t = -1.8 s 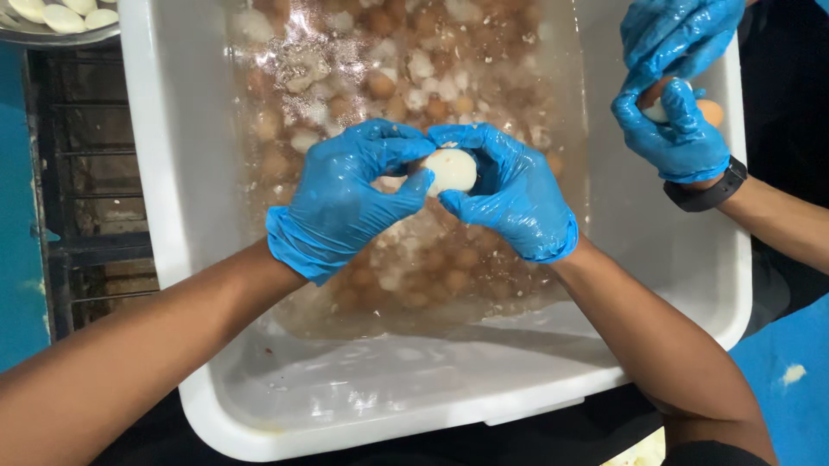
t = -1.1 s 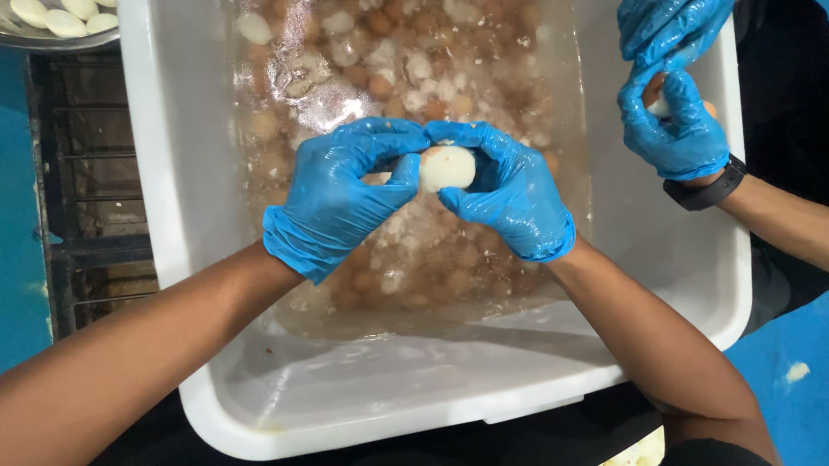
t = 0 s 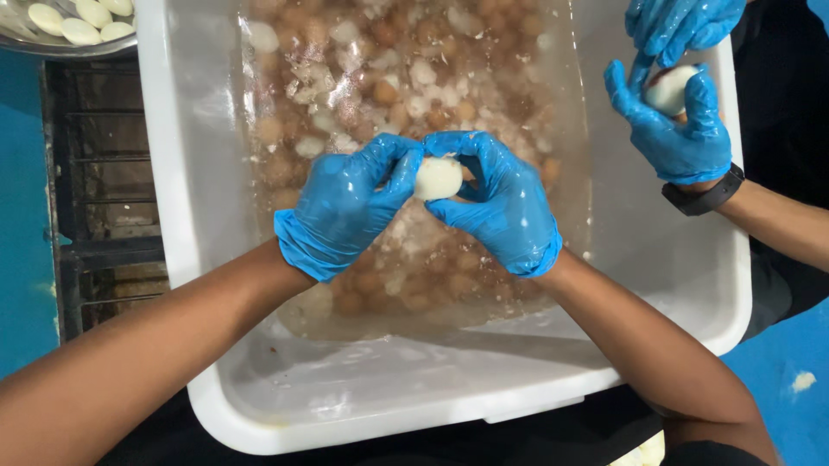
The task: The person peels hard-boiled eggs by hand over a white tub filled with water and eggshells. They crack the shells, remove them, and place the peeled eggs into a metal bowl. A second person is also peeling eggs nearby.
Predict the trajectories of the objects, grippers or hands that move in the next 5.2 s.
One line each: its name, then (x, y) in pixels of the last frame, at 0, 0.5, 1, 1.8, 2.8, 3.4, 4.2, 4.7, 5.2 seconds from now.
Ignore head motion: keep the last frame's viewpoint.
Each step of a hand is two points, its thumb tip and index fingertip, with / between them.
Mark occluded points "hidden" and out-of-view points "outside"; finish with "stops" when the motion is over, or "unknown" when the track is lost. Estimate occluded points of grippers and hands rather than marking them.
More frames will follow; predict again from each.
white peeled boiled egg: (438, 177) (452, 163) (452, 168) (436, 160) (443, 160) (437, 167) stops
left hand: (415, 158)/(413, 149) (425, 181)/(433, 132) (424, 189)/(441, 134) (416, 159)/(426, 120) (424, 170)/(427, 129) (414, 167)/(418, 134) (414, 165)/(414, 140) (409, 158)/(409, 147) (400, 141)/(408, 142)
right hand: (430, 204)/(433, 149) (450, 186)/(452, 135) (445, 187)/(450, 143) (450, 171)/(453, 139) (437, 188)/(444, 131) (424, 195)/(434, 136) stops

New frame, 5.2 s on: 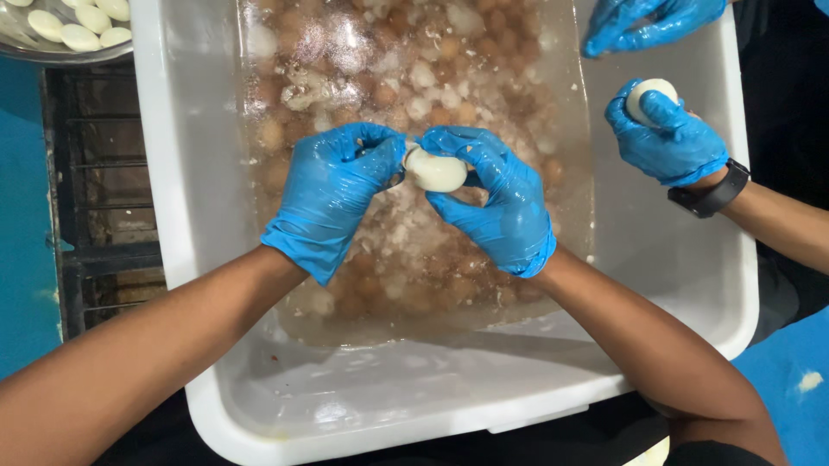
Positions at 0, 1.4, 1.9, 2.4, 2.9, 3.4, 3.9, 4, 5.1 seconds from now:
white peeled boiled egg: (439, 172) (447, 150) (451, 155) (448, 165) (445, 171) (443, 180) (431, 178) (425, 178) (446, 163)
strip of eggshell membrane: hidden hidden (419, 160) (422, 152) (427, 158) (432, 162) (425, 148) (426, 151) (380, 133)
left hand: (400, 146)/(408, 146) (429, 172)/(418, 142) (419, 168)/(417, 146) (415, 157)/(408, 146) (422, 161)/(411, 145) (419, 164)/(417, 148) (407, 145)/(404, 134) (408, 146)/(407, 133) (366, 72)/(359, 58)
right hand: (430, 197)/(433, 140) (444, 189)/(450, 105) (437, 192)/(446, 117) (433, 197)/(431, 132) (418, 210)/(428, 135) (413, 210)/(420, 148) (428, 203)/(417, 151) (453, 174)/(417, 142) (470, 130)/(427, 137)

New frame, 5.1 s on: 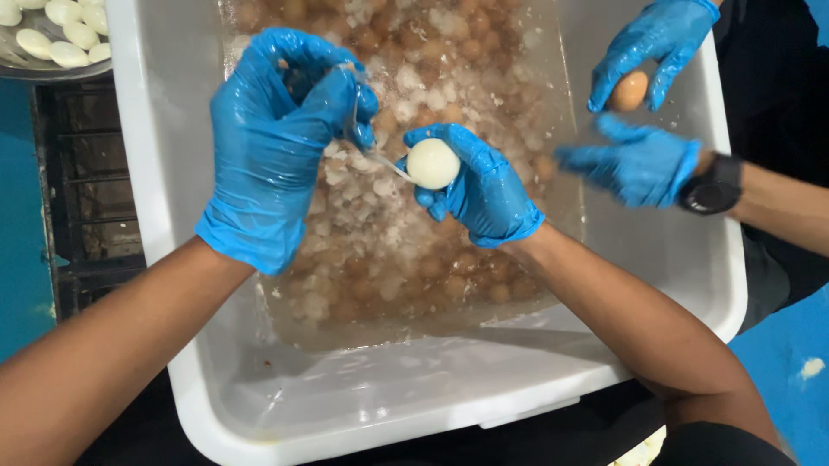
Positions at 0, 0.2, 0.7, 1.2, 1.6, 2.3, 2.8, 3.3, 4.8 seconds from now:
white peeled boiled egg: (433, 163) (432, 166) (437, 156) (456, 132) (453, 145) (470, 106) (692, 210) hidden hidden
strip of eggshell membrane: (361, 136) (364, 136) (391, 173) (389, 155) (356, 94) hidden hidden hidden hidden
left hand: (344, 76)/(337, 63) (339, 56)/(332, 50) (362, 108)/(361, 94) (368, 161)/(352, 164) (324, 76)/(310, 85) (328, 243)/(310, 205) (336, 223)/(328, 192) (331, 234)/(326, 197) (352, 223)/(352, 218)
right hand: (454, 130)/(413, 138) (452, 133)/(411, 134) (459, 128)/(425, 114) (479, 109)/(441, 98) (467, 111)/(430, 117) (492, 87)/(455, 78) (732, 182)/(684, 169) (654, 463)/(644, 453) (434, 269)/(421, 258)

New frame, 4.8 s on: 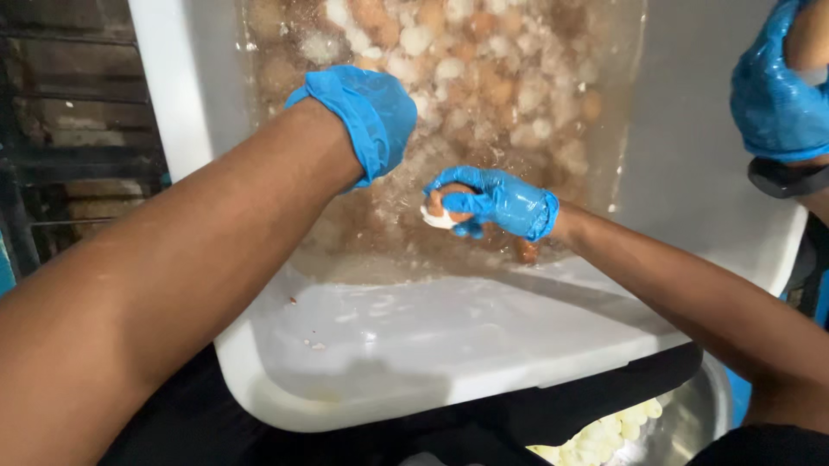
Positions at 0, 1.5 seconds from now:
cracked brown egg: (448, 205) (465, 98)
left hand: (372, 141)/(371, 135) (469, 83)/(463, 66)
right hand: (452, 204)/(435, 190) (487, 103)/(472, 56)

